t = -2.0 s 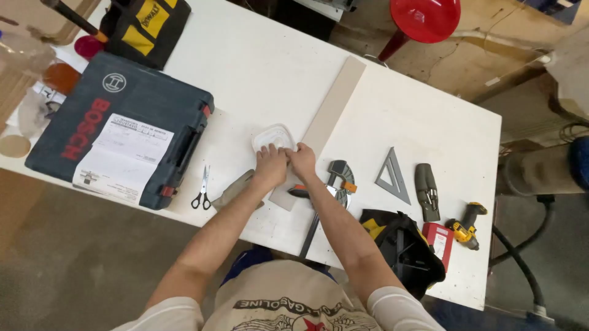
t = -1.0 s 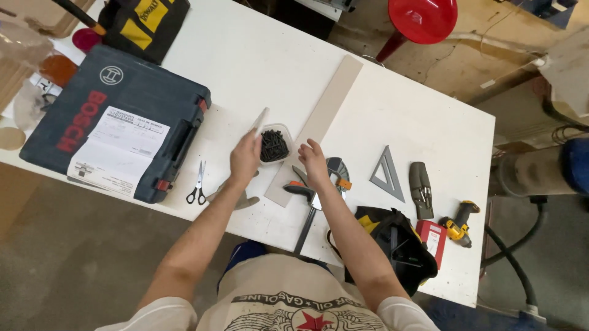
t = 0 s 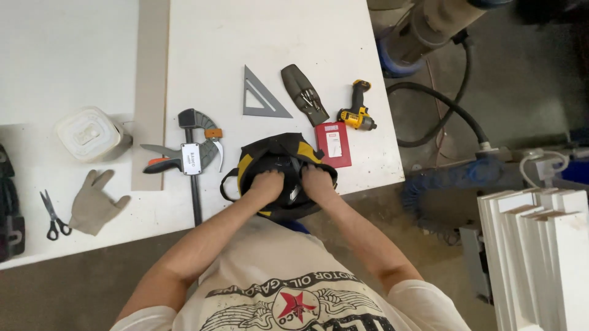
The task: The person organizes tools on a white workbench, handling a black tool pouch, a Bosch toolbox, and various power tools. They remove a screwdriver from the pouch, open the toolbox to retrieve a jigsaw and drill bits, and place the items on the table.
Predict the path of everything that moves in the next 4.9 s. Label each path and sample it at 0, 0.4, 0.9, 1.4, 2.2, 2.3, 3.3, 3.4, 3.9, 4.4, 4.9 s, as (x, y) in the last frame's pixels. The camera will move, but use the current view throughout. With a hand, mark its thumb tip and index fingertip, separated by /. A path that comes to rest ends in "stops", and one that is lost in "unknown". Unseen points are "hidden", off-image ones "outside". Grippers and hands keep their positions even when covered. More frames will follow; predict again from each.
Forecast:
black and yellow open tool bag: (285, 177) (281, 178) (277, 177) (280, 179) (277, 180) (275, 181) (264, 189) stops
combination square with steel ruler: hidden hidden (288, 181) (289, 180) (303, 160) (341, 171) (286, 128) stops
screwdriver with dark blue handle: hidden hidden hidden hidden hidden hidden (249, 134) (238, 116) (223, 96) (224, 96) (232, 86)
small black and silver bit holders: (294, 193) (294, 193) (284, 190) (283, 193) (279, 187) (287, 183) (241, 158) (238, 137) (227, 109) hidden hidden
left hand: (279, 183)/(279, 178) (274, 176)/(274, 171) (288, 198)/(280, 192) (284, 197)/(278, 194) (282, 194)/(276, 191) (291, 188)/(286, 187) (255, 163)/(246, 166) (248, 138)/(239, 139) (230, 112)/(225, 115) (228, 110)/(215, 104) (232, 100)/(231, 102)
right hand: (309, 178)/(307, 173) (309, 174)/(309, 176) (292, 179)/(296, 171) (294, 177)/(294, 171) (313, 169)/(306, 164) (338, 176)/(334, 172) (297, 139)/(292, 131) (294, 142)/(288, 135) (326, 160)/(323, 150) (309, 166)/(308, 157) (312, 150)/(311, 141)

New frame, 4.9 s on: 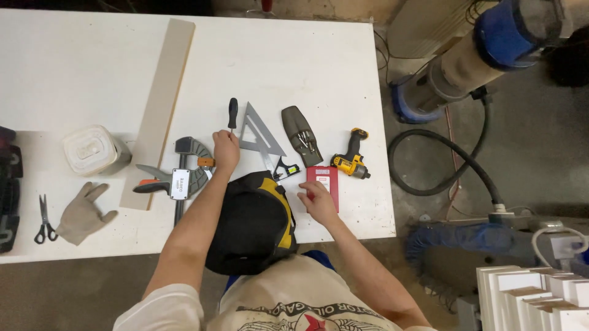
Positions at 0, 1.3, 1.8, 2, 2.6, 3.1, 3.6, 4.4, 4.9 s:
screwdriver with dark blue handle: (232, 123) (347, 195) (338, 146) (335, 156) (285, 193) (270, 225) (279, 229) (291, 257) (279, 269)
olive-gray tool pouch: (301, 135) (297, 126) (304, 128) (300, 143) (267, 193) (255, 214) (253, 219) (247, 227) (243, 233)
left hand: (230, 136)/(229, 137) (292, 135)/(297, 120) (328, 137)/(303, 127) (323, 163)/(300, 135) (278, 222)/(268, 195) (262, 245)/(257, 215) (260, 247)/(252, 220) (251, 264)/(244, 230) (246, 271)/(240, 239)
right hand: (298, 195)/(299, 185) (343, 202)/(345, 199) (319, 158)/(324, 142) (310, 166)/(313, 157) (273, 205)/(272, 185) (258, 231)/(255, 221) (259, 236)/(267, 234) (263, 264)/(267, 256) (256, 274)/(258, 266)

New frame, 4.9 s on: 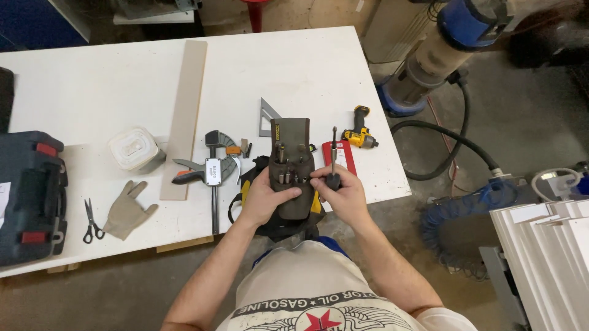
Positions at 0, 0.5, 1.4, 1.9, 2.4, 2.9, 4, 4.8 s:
screwdriver with dark blue handle: (333, 174) (309, 167) (386, 142) (402, 146) (402, 146) (396, 145) (373, 127) (363, 163)
olive-gray tool pouch: (291, 168) (296, 169) (351, 141) (355, 133) (352, 138) (351, 140) (344, 133) (315, 168)
yellow and black cordless driver: (358, 131) (358, 131) (358, 131) (361, 132) (358, 134) (357, 134) (301, 103) (301, 103)
metal driver bit: hidden hidden hidden (382, 144) (382, 145) (380, 145) (331, 104) (331, 104)
left hand: (301, 193)/(290, 171) (309, 193)/(292, 161) (359, 153)/(348, 145) (367, 138)/(352, 132) (364, 144)/(350, 137) (363, 146)/(349, 138) (361, 142)/(344, 133) (322, 188)/(314, 165)
right hand: (314, 182)/(315, 175) (306, 181)/(307, 171) (380, 144)/(380, 141) (392, 146)/(392, 147) (391, 146)/(390, 147) (385, 145)/(384, 147) (365, 134)/(361, 131) (345, 175)/(344, 169)

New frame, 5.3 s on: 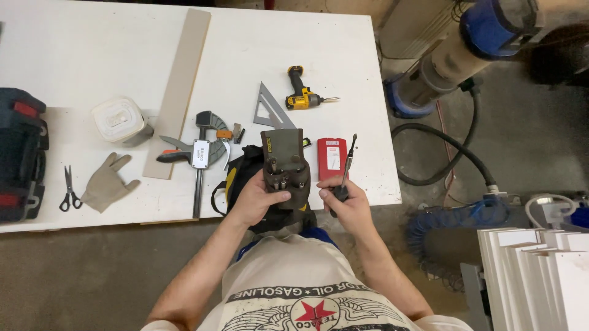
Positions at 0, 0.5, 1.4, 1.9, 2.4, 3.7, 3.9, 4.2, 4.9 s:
screwdriver with dark blue handle: (343, 184) (345, 165) (337, 151) (337, 150) (354, 137) (362, 99) (398, 98) (411, 154) (329, 177)
olive-gray tool pouch: (285, 170) (305, 162) (319, 149) (319, 153) (321, 153) (307, 147) (300, 151) (300, 165) (286, 193)
thin metal driver bit: hidden hidden hidden hidden (332, 153) (340, 118) stops
left hand: (291, 196)/(286, 168) (308, 179)/(304, 161) (321, 168)/(319, 154) (321, 173)/(320, 158) (321, 169)/(322, 156) (320, 168)/(306, 154) (311, 164)/(295, 161) (303, 176)/(290, 171) (290, 208)/(276, 197)
right hand: (322, 193)/(321, 185) (326, 176)/(324, 167) (326, 160)/(326, 150) (327, 162)/(328, 157) (339, 147)/(339, 144) (367, 112)/(370, 94) (414, 110)/(424, 98) (442, 156)/(460, 143) (324, 168)/(336, 151)

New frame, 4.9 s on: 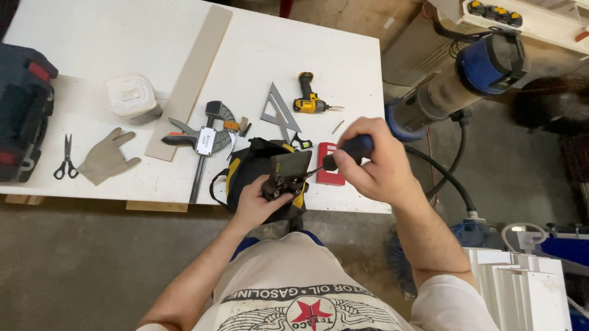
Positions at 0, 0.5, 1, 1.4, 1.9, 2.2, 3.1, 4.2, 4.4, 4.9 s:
black and yellow open tool bag: (260, 178) (260, 178) (260, 178) (260, 178) (260, 178) (260, 178) (264, 182) (267, 183) (268, 181) (295, 177)
screwdriver with dark blue handle: (341, 156) (318, 144) (332, 139) (327, 143) (307, 132) (311, 140) (234, 200) (267, 166) (279, 176) (255, 176)
olive-gray tool pouch: (288, 181) (285, 175) (293, 170) (297, 171) (295, 168) (296, 172) (246, 234) (266, 213) (275, 213) (261, 212)
left hand: (290, 195)/(279, 184) (285, 194)/(276, 181) (293, 188)/(283, 175) (300, 187)/(292, 175) (292, 166)/(291, 156) (294, 178)/(289, 163) (255, 235)/(235, 226) (270, 210)/(261, 197) (277, 209)/(269, 193) (267, 210)/(252, 199)
right hand: (337, 148)/(350, 134) (305, 143)/(317, 133) (324, 138)/(329, 127) (314, 144)/(321, 133) (302, 179)/(301, 149) (306, 163)/(297, 151) (301, 161)/(298, 162) (270, 185)/(276, 185) (282, 184)/(280, 170) (280, 146)/(277, 130)

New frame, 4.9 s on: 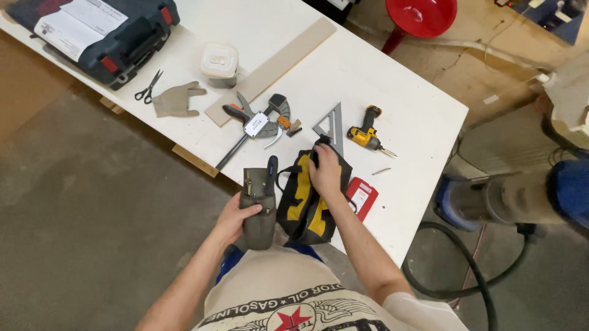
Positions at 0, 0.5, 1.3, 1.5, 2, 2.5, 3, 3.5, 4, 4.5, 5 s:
black and yellow open tool bag: (312, 196) (313, 184) stops
screwdriver with dark blue handle: (271, 174) (223, 183) (66, 193) (5, 186) outside outside outside outside outside outside outside
olive-gray tool pouch: (259, 208) (227, 223) (89, 234) (31, 229) outside outside outside outside outside outside outside
small black and silver bit holders: (294, 128) (291, 129) (119, 204) (49, 200) outside outside outside outside outside outside outside
left hand: (265, 209)/(258, 193) (235, 218)/(221, 209) (78, 234)/(73, 221) (21, 230)/(16, 216) outside outside outside outside outside outside outside
right hand: (311, 160)/(316, 145) (296, 133)/(296, 131) (119, 208)/(110, 195) (51, 201)/(42, 188) outside outside outside outside outside outside outside

